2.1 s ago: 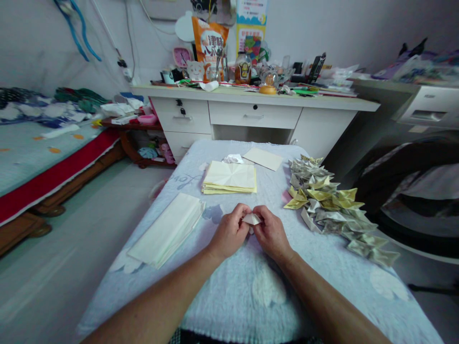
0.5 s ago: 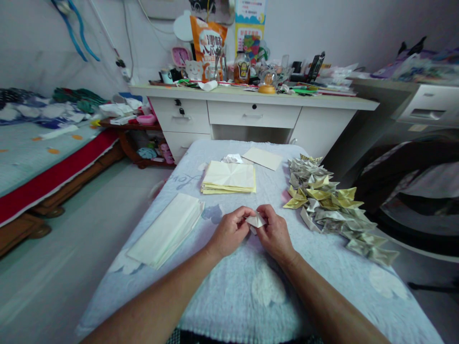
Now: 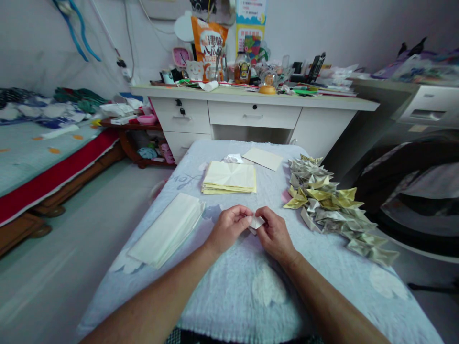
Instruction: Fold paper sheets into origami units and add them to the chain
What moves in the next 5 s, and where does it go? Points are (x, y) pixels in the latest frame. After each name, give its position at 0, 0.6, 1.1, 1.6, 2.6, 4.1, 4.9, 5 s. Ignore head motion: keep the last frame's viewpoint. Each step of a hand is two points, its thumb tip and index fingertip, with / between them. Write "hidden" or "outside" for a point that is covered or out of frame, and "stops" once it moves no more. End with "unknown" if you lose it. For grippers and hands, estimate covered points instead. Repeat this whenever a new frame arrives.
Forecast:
left hand: (251, 219)/(252, 217) (252, 216)/(248, 209) (252, 217)/(250, 227) (256, 226)/(252, 228) (250, 220)/(250, 218) (246, 227)/(249, 228) (246, 223)/(245, 225) (245, 222)/(245, 224)
right hand: (260, 225)/(255, 220) (254, 217)/(256, 227) (255, 216)/(257, 227) (254, 218)/(256, 226) (255, 231)/(251, 220) (259, 226)/(254, 225) (256, 221)/(257, 223) (256, 220)/(257, 223)

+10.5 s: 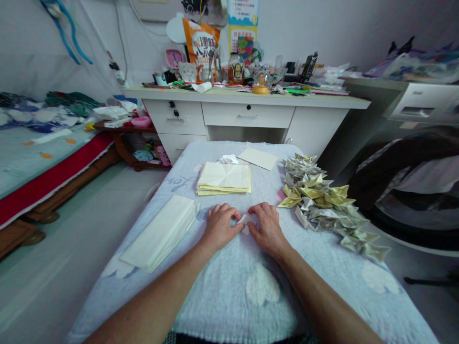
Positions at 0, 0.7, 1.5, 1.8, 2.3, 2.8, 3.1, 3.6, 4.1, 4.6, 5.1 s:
small folded cream paper: (245, 225) (244, 226) (245, 225) (244, 225) (244, 225) (244, 225) (246, 225) (246, 218) (249, 214) (249, 220) (246, 226)
left hand: (241, 225)/(239, 221) (238, 223)/(238, 225) (240, 220)/(238, 225) (240, 221)/(237, 224) (241, 224)/(239, 220) (240, 221)/(241, 221) (246, 221)/(245, 217) (242, 214)/(240, 216) (242, 213)/(239, 214) (241, 221)/(246, 220) (239, 227)/(245, 227)
right hand: (251, 224)/(248, 213) (243, 223)/(243, 223) (246, 221)/(247, 219) (245, 220)/(247, 220) (246, 220)/(248, 215) (245, 221)/(247, 222) (246, 222)/(244, 222) (247, 217)/(247, 218) (247, 217)/(249, 219) (253, 222)/(249, 223) (253, 228)/(245, 224)

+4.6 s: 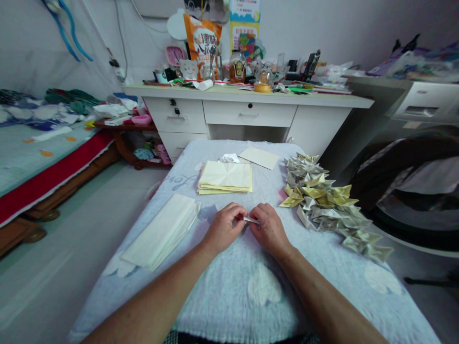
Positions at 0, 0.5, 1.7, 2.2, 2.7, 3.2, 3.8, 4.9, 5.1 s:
left hand: (243, 220)/(248, 219) (240, 226)/(247, 226) (242, 225)/(242, 231) (240, 227)/(240, 231) (239, 226)/(240, 232) (240, 226)/(240, 231) (241, 225)/(239, 229) (237, 221)/(237, 227) (236, 221)/(236, 226)

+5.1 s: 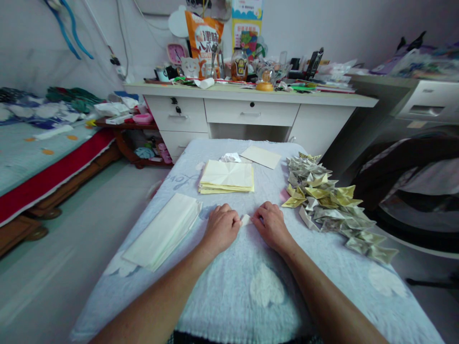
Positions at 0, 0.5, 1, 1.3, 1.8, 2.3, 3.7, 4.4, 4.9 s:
left hand: (238, 221)/(238, 226) (237, 222)/(239, 222) (244, 221)/(246, 221) (244, 222)/(247, 219) (244, 222)/(247, 218) (243, 222)/(243, 213) (245, 222)/(247, 217) (245, 218)/(245, 228) (245, 216)/(243, 226)
right hand: (253, 218)/(254, 221) (253, 218)/(255, 220) (252, 218)/(255, 220) (255, 217)/(256, 217) (255, 218)/(254, 211) (255, 218)/(254, 213) (248, 224)/(249, 223) (250, 217)/(253, 223) (252, 215)/(255, 222)

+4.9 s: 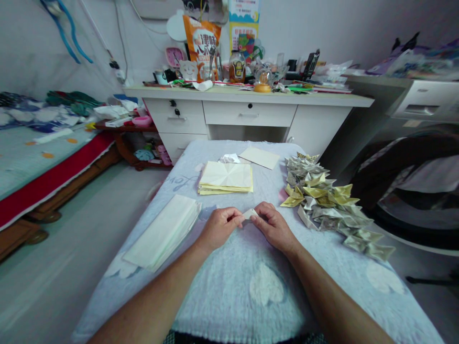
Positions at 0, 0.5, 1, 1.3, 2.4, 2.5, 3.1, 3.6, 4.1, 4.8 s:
left hand: (244, 217)/(243, 226) (245, 217)/(244, 224) (247, 224)/(250, 213) (246, 225)/(252, 215) (249, 224)/(250, 214) (249, 224)/(250, 214) (248, 223)/(251, 215) (246, 219)/(247, 213) (245, 217)/(243, 208) (247, 225)/(247, 215)
right hand: (251, 215)/(255, 222) (252, 214)/(256, 222) (250, 216)/(258, 225) (250, 218)/(256, 226) (248, 218)/(251, 224) (248, 218)/(251, 225) (252, 220)/(251, 216) (250, 222)/(243, 217) (246, 223)/(238, 208) (249, 220)/(249, 215)

